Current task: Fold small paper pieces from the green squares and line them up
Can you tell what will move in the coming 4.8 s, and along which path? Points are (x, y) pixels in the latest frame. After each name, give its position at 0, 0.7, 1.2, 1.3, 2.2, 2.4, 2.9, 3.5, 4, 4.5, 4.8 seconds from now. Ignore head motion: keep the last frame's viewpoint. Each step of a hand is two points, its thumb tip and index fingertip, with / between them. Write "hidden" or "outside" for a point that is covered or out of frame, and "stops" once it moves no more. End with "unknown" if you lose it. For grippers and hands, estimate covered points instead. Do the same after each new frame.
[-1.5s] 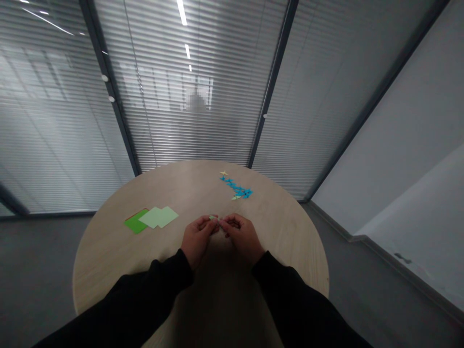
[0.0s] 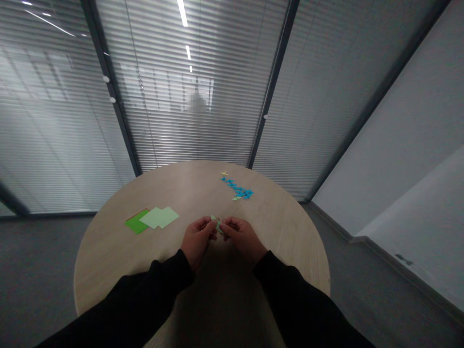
left hand: (219, 220)/(218, 226) (224, 223)/(222, 223) (220, 220)/(218, 223) (222, 221)/(220, 223) (221, 222)/(221, 224) (220, 222)/(220, 226) (221, 221)/(221, 227) (221, 222)/(220, 225) (224, 225)/(223, 228) (227, 227)/(226, 232) (221, 223)/(220, 226)

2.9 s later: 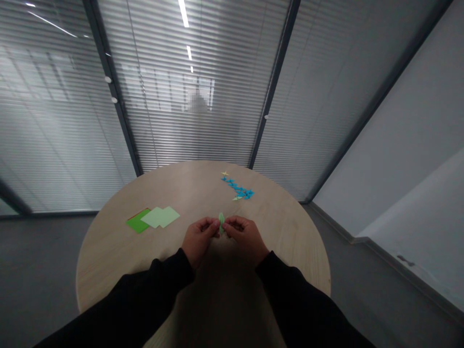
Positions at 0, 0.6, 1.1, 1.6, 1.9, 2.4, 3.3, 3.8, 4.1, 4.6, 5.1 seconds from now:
left hand: (221, 221)/(221, 227) (222, 222)/(221, 225) (225, 225)/(223, 228) (227, 227)/(227, 232) (222, 223)/(221, 226) (220, 220)/(218, 225) (221, 221)/(217, 228) (222, 223)/(218, 229) (222, 225)/(220, 229) (224, 231)/(221, 236) (223, 232)/(220, 240)
right hand: (222, 226)/(223, 227) (222, 224)/(224, 229) (224, 222)/(225, 226) (225, 221)/(226, 227) (221, 231)/(222, 223) (219, 235)/(220, 226) (222, 233)/(218, 232) (221, 230)/(220, 227) (220, 227)/(223, 228) (221, 228)/(225, 227) (220, 232)/(223, 230)

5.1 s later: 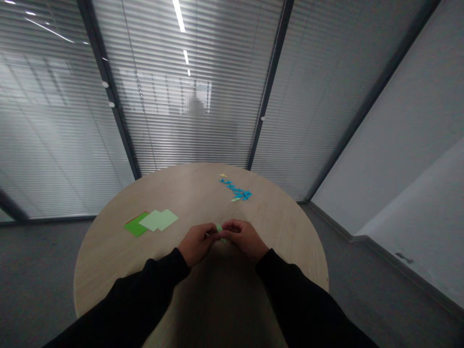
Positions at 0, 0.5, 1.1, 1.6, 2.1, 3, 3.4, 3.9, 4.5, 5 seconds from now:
left hand: (222, 234)/(219, 242) (223, 229)/(221, 232) (220, 227)/(218, 224) (223, 227)/(220, 223) (220, 223)/(219, 227) (221, 225)/(220, 225) (219, 225)/(218, 227) (219, 226)/(218, 228) (220, 226)/(218, 225) (223, 228)/(222, 227)

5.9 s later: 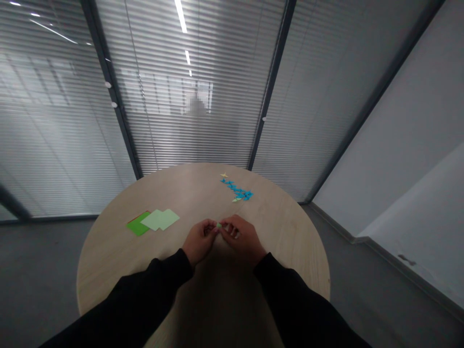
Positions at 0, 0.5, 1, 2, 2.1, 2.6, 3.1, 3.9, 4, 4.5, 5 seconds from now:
left hand: (222, 227)/(220, 230) (224, 230)/(222, 228) (222, 231)/(222, 228) (220, 226)/(216, 222) (220, 227)/(217, 223) (218, 227)/(218, 222) (217, 226)/(219, 222) (221, 224)/(219, 231) (222, 226)/(220, 232) (221, 230)/(219, 236) (221, 232)/(219, 239)

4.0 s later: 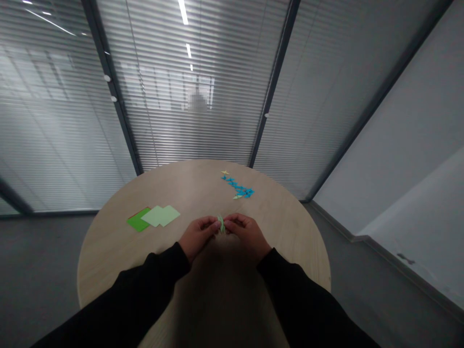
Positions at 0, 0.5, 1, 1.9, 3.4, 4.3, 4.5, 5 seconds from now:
left hand: (223, 222)/(221, 228) (222, 227)/(220, 233) (222, 229)/(220, 236) (225, 227)/(222, 229) (221, 219)/(219, 221) (221, 220)/(218, 223) (220, 218)/(218, 221) (219, 218)/(220, 217)

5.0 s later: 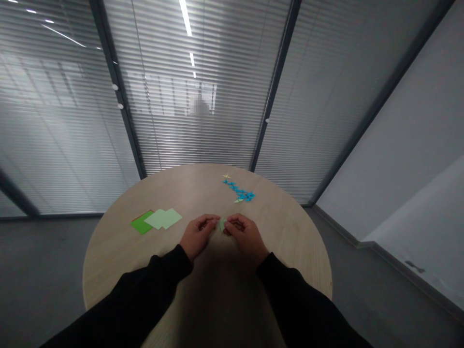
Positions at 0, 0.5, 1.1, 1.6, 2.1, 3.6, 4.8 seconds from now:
small light green folded paper piece: (222, 224) (221, 226) (222, 224) (222, 228) (221, 228) (245, 203) (245, 203)
left hand: (220, 221)/(221, 220) (221, 227)/(221, 225) (218, 226)/(220, 220) (219, 225)/(222, 225) (220, 223)/(222, 222) (213, 224)/(219, 226) (212, 235)/(215, 222)
right hand: (224, 223)/(227, 224) (223, 226)/(225, 226) (227, 226)/(226, 227) (225, 227)/(225, 228) (225, 227)/(225, 228) (248, 204)/(250, 202) (216, 235)/(218, 220)

